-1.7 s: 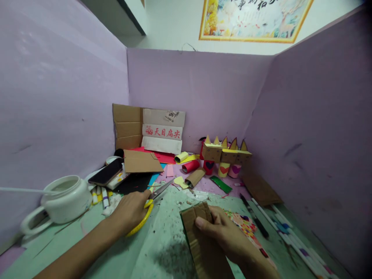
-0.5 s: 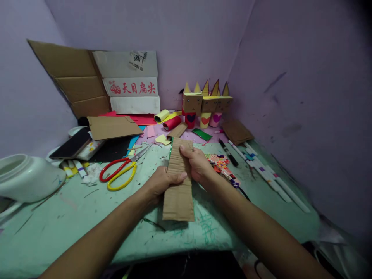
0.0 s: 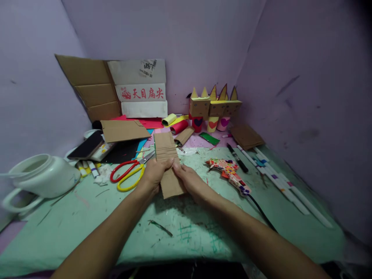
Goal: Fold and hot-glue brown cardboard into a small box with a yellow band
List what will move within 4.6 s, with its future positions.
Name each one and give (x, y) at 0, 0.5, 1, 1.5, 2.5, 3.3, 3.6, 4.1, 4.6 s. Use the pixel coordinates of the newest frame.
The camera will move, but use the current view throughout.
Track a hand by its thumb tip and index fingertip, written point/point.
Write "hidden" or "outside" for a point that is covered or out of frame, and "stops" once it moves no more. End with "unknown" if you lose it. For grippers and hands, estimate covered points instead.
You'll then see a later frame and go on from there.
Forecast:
brown cardboard strip with green edge: (169, 164) (168, 165) (171, 172) (173, 186) (185, 187) (178, 180) (180, 181) (181, 183) (181, 185)
left hand: (177, 159)/(174, 157) (175, 158)/(173, 157) (179, 158)/(178, 157) (166, 148)/(171, 155) (185, 166)/(187, 161) (180, 157)/(181, 153) (180, 158)/(181, 153) (179, 161)/(182, 155) (175, 158)/(180, 155)
right hand: (172, 163)/(167, 172) (169, 166)/(168, 174) (182, 151)/(181, 166) (175, 163)/(183, 174) (187, 152)/(184, 158) (193, 146)/(181, 157) (189, 151)/(185, 163) (190, 152)/(181, 159) (182, 155)/(178, 161)

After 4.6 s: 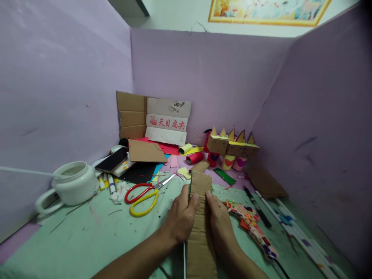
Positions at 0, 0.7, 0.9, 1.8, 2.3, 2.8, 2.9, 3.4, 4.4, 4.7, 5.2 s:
brown cardboard strip with green edge: (201, 225) (194, 220) (189, 215) (193, 215) (202, 232) (203, 231) (202, 231) (213, 213) (214, 205) (215, 206) (215, 211)
left hand: (198, 192)/(201, 190) (195, 188)/(196, 185) (197, 188)/(195, 184) (198, 190)/(194, 185) (205, 200)/(205, 196) (205, 202)/(205, 198) (205, 202)/(205, 198) (221, 229)/(216, 226) (221, 229)/(215, 234) (221, 230)/(218, 231) (196, 234)/(197, 233)
right hand: (205, 191)/(197, 195) (211, 189)/(196, 195) (212, 188)/(198, 196) (205, 190)/(199, 193) (205, 190)/(199, 190) (205, 191)/(201, 189) (205, 191)/(200, 189) (221, 182)/(218, 179) (219, 183)/(211, 182) (221, 184)/(211, 183) (232, 184)/(228, 182)

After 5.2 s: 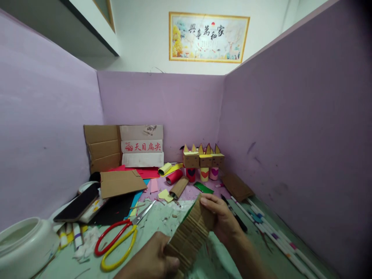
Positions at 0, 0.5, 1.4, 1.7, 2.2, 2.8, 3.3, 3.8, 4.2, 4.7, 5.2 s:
brown cardboard strip with green edge: (191, 234) (178, 258) (172, 234) (171, 233) (165, 237) (162, 237) (163, 240) (183, 259) (193, 216) (190, 213) (188, 221)
left hand: (175, 269)/(176, 267) (156, 278)/(154, 277) (153, 223)/(149, 224) (155, 214)/(156, 209) (150, 210)/(147, 206) (146, 207)/(148, 201) (150, 205)/(147, 203) (167, 204)/(164, 204) (189, 242)/(181, 254) (178, 244)/(173, 255) (184, 247)/(178, 254)
right hand: (201, 200)/(199, 198) (196, 238)/(193, 231) (187, 228)/(191, 236) (181, 226)/(189, 234) (176, 234)/(183, 245) (174, 237)/(180, 248) (174, 245)/(187, 254) (172, 239)/(171, 242) (192, 203)/(189, 204) (190, 205)/(184, 210) (186, 208)/(183, 211)

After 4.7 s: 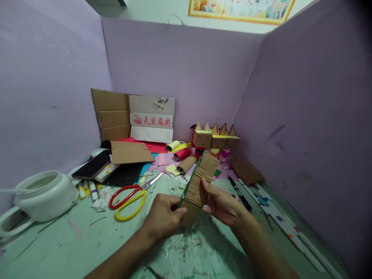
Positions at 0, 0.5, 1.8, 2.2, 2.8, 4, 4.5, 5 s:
scissors with red and yellow handles: (137, 195) (137, 195) (137, 195) (137, 195) (137, 195) (140, 192) (151, 209) (158, 213)
brown cardboard strip with green edge: (199, 187) (197, 193) (185, 211) (205, 181) (200, 184) (209, 180) (213, 179) (217, 178)
left hand: (185, 211)/(180, 218) (192, 214)/(185, 219) (176, 175)/(177, 185) (189, 203)/(182, 220) (184, 205)/(173, 216) (126, 206)/(139, 187) (154, 212)/(158, 198) unknown
right hand: (198, 180)/(192, 183) (197, 181)/(191, 184) (182, 196)/(180, 199) (206, 173)/(204, 174) (195, 193)/(198, 190) (200, 184)/(205, 181) (204, 181)/(209, 180) (206, 181)/(209, 181)

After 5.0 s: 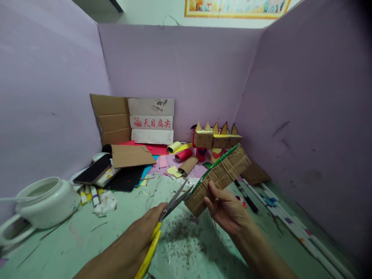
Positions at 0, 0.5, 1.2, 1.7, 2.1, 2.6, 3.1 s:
scissors with red and yellow handles: (158, 218) (164, 221) stops

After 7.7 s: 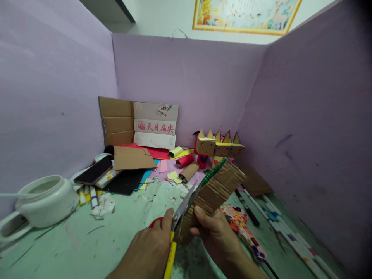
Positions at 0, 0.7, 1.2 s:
scissors with red and yellow handles: (174, 226) (152, 199) (141, 196)
brown cardboard strip with green edge: (209, 198) (205, 194) (197, 199)
left hand: (157, 250)/(172, 212) (155, 205)/(159, 200) (151, 192)/(150, 187)
right hand: (192, 209)/(188, 194) (195, 199)/(196, 195) (190, 203)/(191, 198)

